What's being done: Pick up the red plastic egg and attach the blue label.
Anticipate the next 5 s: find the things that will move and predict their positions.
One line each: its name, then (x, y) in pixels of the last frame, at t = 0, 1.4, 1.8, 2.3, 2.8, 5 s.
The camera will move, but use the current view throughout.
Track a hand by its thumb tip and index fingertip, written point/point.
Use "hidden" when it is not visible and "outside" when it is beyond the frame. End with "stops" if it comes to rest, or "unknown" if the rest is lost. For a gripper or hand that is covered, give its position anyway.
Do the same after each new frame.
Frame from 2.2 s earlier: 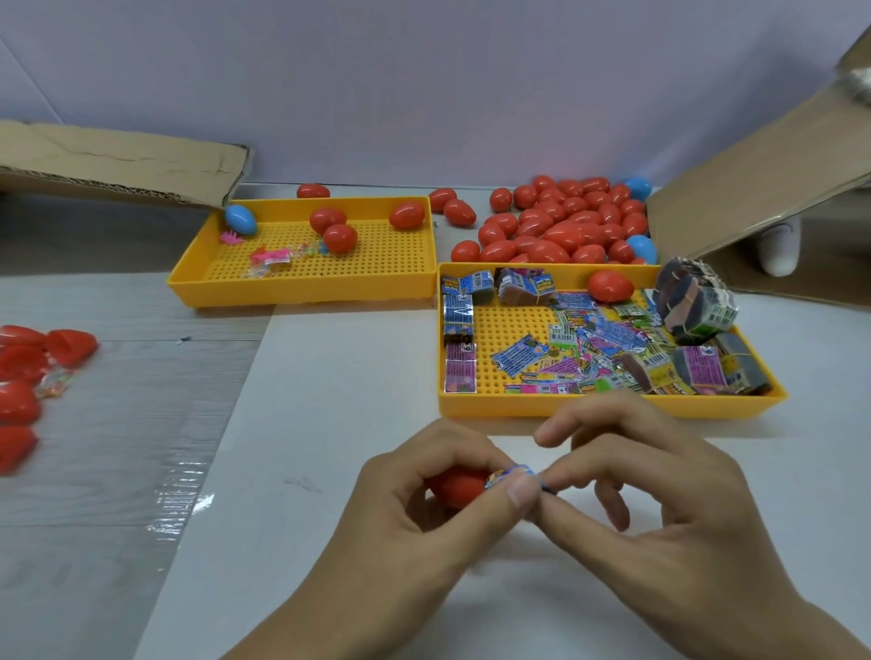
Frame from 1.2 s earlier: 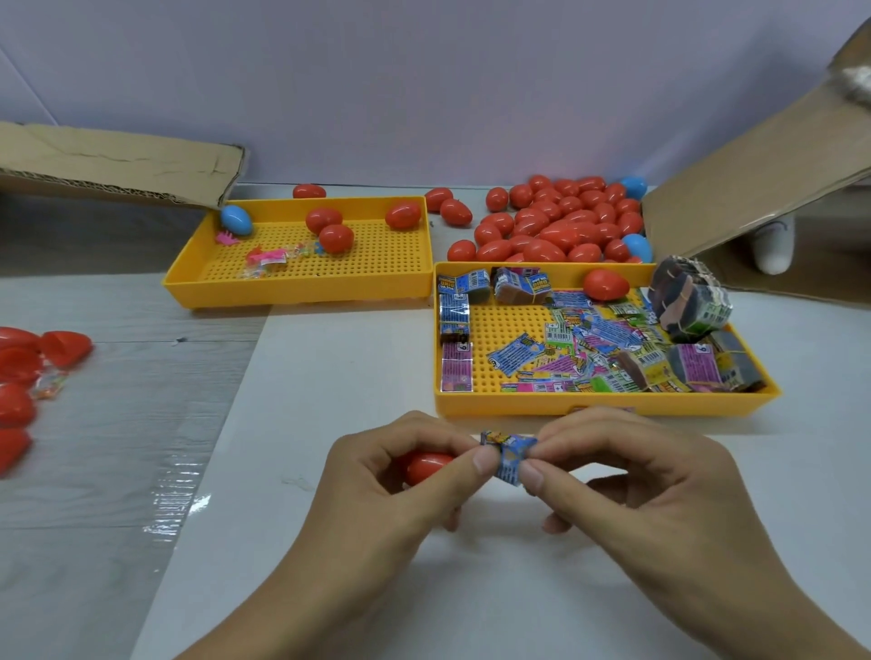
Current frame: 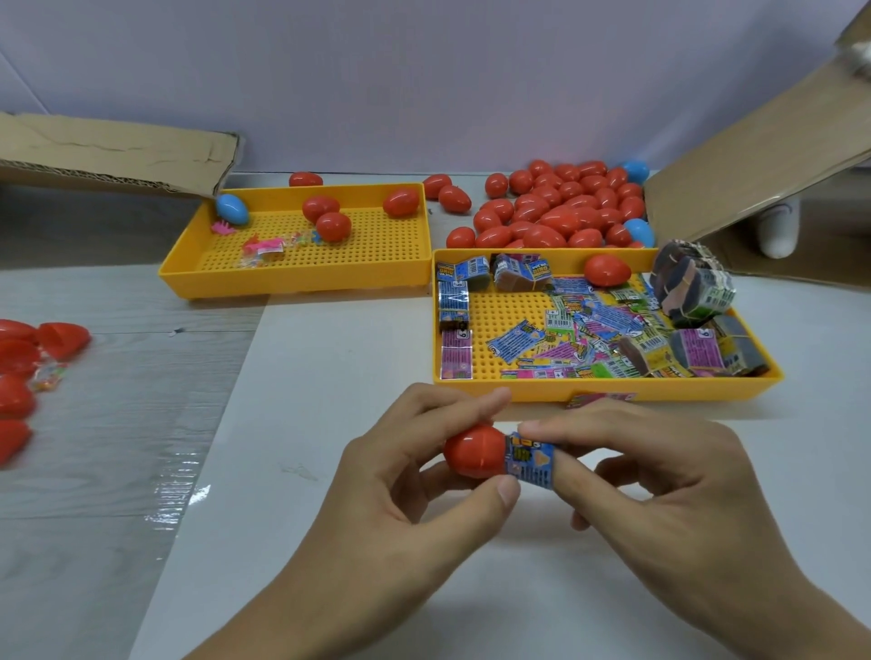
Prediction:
red plastic egg: (476, 450) (496, 449) (515, 459) (525, 463) (524, 463) hidden
blue label sleeve: (529, 460) (540, 457) (559, 474) (555, 473) (552, 475) hidden
left hand: (519, 491)/(524, 392) (518, 471)/(514, 399) (538, 490)/(513, 405) (532, 494)/(511, 413) (532, 499)/(522, 406) (512, 467)/(517, 420)
right hand: (538, 450)/(517, 419) (534, 447)/(517, 426) (557, 448)/(498, 440) (536, 437)/(503, 457) (551, 424)/(501, 444) (744, 207)/(689, 264)

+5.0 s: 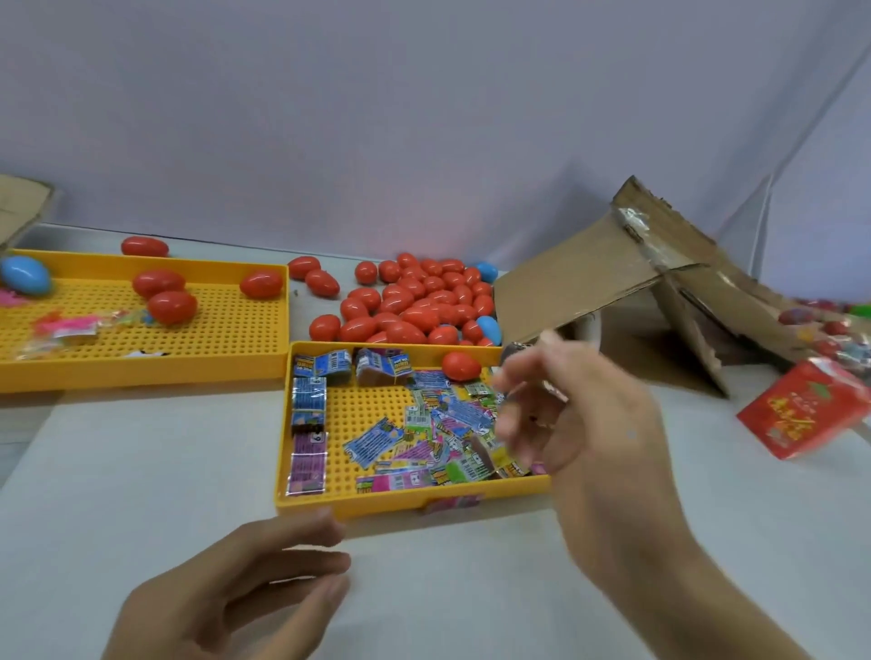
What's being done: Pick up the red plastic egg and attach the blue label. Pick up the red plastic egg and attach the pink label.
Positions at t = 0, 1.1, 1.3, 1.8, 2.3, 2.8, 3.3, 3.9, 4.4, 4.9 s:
red plastic egg: (171, 308) (187, 277) (283, 337) (333, 584) (347, 575) (351, 600) (341, 572) (347, 561) (353, 578) (304, 550)
left hand: (356, 602)/(360, 552) (209, 288)/(195, 252) (316, 365)/(279, 311) (355, 614)/(354, 523) (300, 543)/(339, 543) (318, 537)/(326, 632) (335, 561)/(350, 509) (311, 587)/(342, 522) (355, 611)/(362, 517) (320, 578)/(310, 515)
right hand: (543, 355)/(508, 397) (349, 514)/(327, 470) (354, 511)/(327, 473) (365, 543)/(341, 576) (362, 529)/(369, 602) (379, 535)/(372, 642) (371, 572)/(361, 563) (364, 599)/(361, 534) (385, 541)/(366, 587) (425, 583)/(415, 520)

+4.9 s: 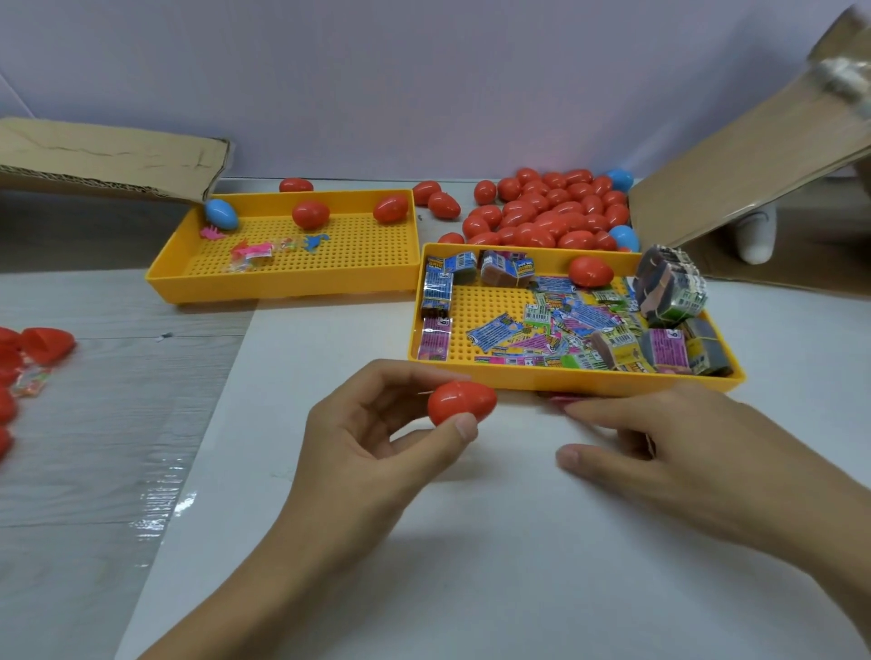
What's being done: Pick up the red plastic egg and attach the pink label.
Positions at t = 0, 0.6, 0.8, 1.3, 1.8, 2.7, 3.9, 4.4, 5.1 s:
red plastic egg: (461, 403) (440, 422) (437, 425) (437, 445) (416, 433) hidden (435, 445) (435, 447) (473, 428)
pink label sleeve: (566, 400) (563, 397) (560, 378) (518, 448) (499, 432) (518, 470) (512, 469) (505, 450) (516, 428)
left hand: (475, 428)/(460, 384) (450, 442)/(466, 408) (450, 445)/(468, 417) (506, 450)/(513, 445) (479, 429)/(487, 442) (497, 454)/(505, 484) (501, 455)/(508, 446) (508, 447)/(515, 437) (508, 460)/(505, 388)
right hand: (566, 457)/(551, 412) (559, 396)/(574, 338) (554, 377)/(550, 359) (512, 479)/(520, 492) (531, 449)/(516, 454) (525, 459)/(478, 424) (526, 450)/(513, 493) (524, 461)/(504, 460) (534, 446)/(513, 445)

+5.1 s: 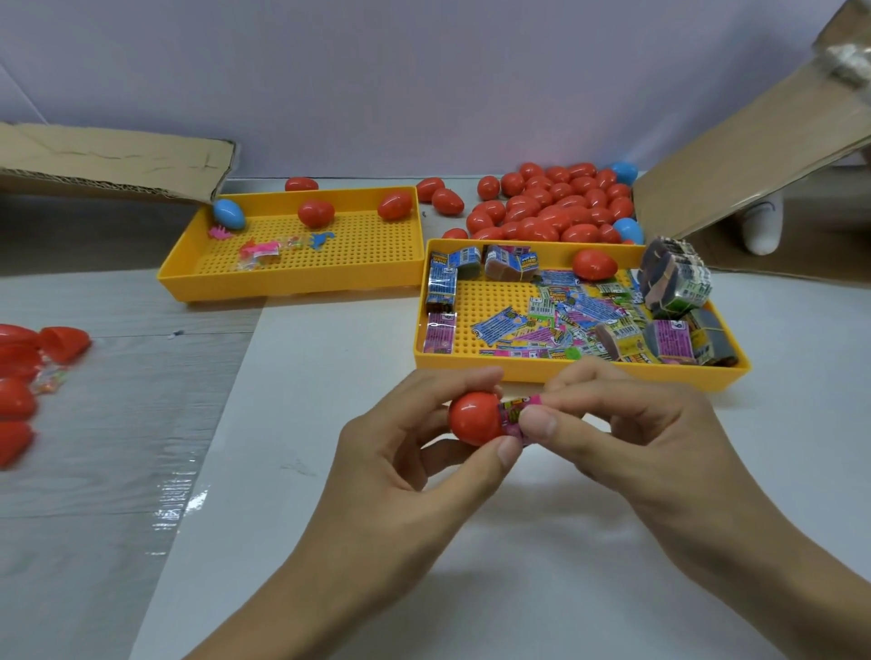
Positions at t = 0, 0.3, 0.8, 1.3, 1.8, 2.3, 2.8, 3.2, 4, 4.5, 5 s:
red plastic egg: (478, 418) (487, 409) (485, 412) (469, 413) (483, 399) (496, 405) (495, 422) (497, 429) (502, 435) (508, 428) (507, 420)
pink label sleeve: (519, 416) (531, 405) (527, 404) (505, 413) (518, 417) (534, 419) (543, 428) (546, 432) (551, 437) (557, 432) (552, 423)
left hand: (512, 448)/(508, 378) (503, 442)/(513, 350) (499, 441)/(510, 390) (494, 433)/(498, 369) (497, 427)/(481, 344) (501, 434)/(492, 367) (517, 447)/(495, 388) (522, 452)/(503, 403) (531, 466)/(501, 399) (531, 466)/(507, 390) (519, 455)/(500, 374)
right hand: (537, 433)/(516, 433) (530, 427)/(526, 417) (543, 419)/(525, 420) (530, 428)/(504, 418) (531, 418)/(513, 378) (545, 409)/(540, 403) (559, 420)/(561, 411) (550, 422)/(532, 402) (544, 433)/(529, 425) (530, 432)/(520, 416) (561, 416)/(521, 396)

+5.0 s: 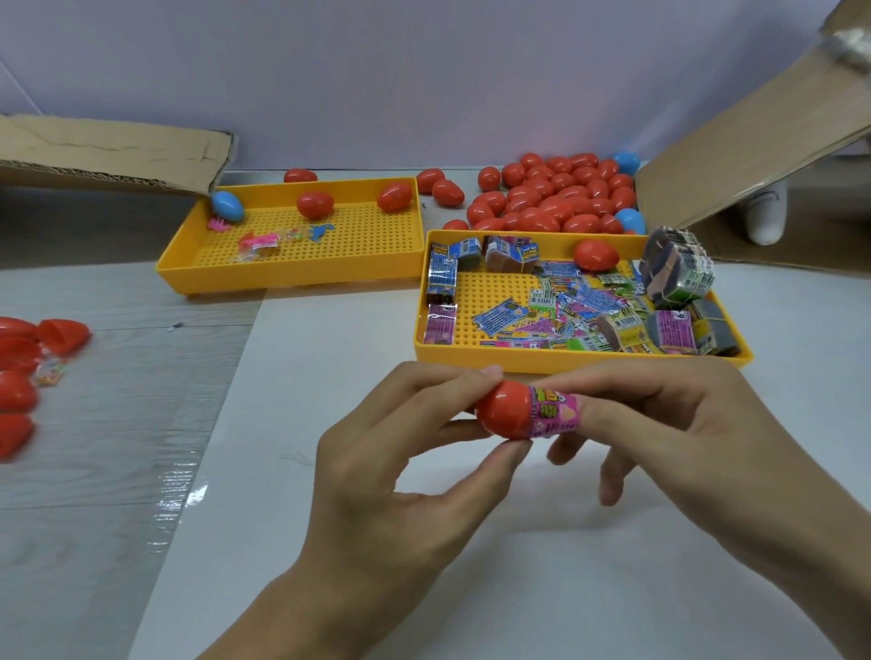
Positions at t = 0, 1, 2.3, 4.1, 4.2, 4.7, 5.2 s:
red plastic egg: (508, 410) (500, 403) (524, 430) outside hidden hidden hidden
pink label sleeve: (553, 412) (527, 404) (555, 432) hidden hidden hidden hidden
red plastic egg: hidden hidden hidden hidden hidden (545, 209) (501, 358)
left hand: (519, 444)/(500, 363) (502, 434)/(496, 358) (528, 453)/(511, 390) unknown
right hand: (562, 405)/(521, 385) (554, 413)/(517, 419) (534, 421)/(512, 420) unknown

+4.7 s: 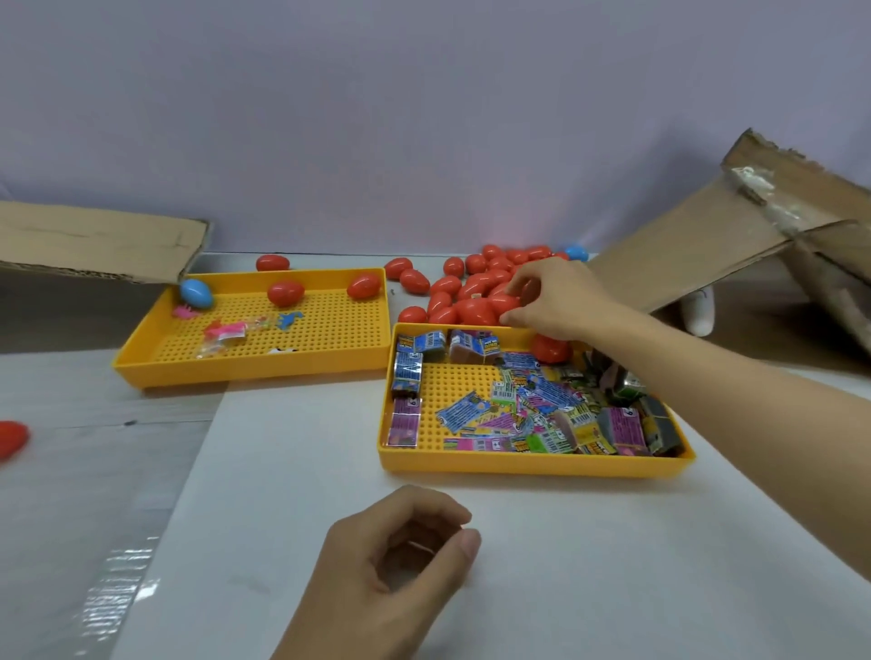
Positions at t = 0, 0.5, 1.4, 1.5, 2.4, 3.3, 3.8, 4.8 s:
red plastic egg: (504, 303) (458, 481) (464, 522) (466, 523) (462, 519) (462, 520) (461, 515) (393, 521)
left hand: (475, 549)/(474, 521) (444, 511)/(454, 464) (437, 510)/(455, 485) (438, 515)/(447, 479) (461, 553)/(451, 481) (459, 537)/(452, 499) (457, 554)/(449, 493) (411, 546)/(409, 518)
right hand: (497, 314)/(502, 292) (438, 523)/(448, 464) (483, 511)/(483, 532) (485, 514)/(480, 528) (474, 533)/(474, 482) (481, 551)/(471, 497) (475, 544)/(471, 490) (527, 424)/(524, 443)

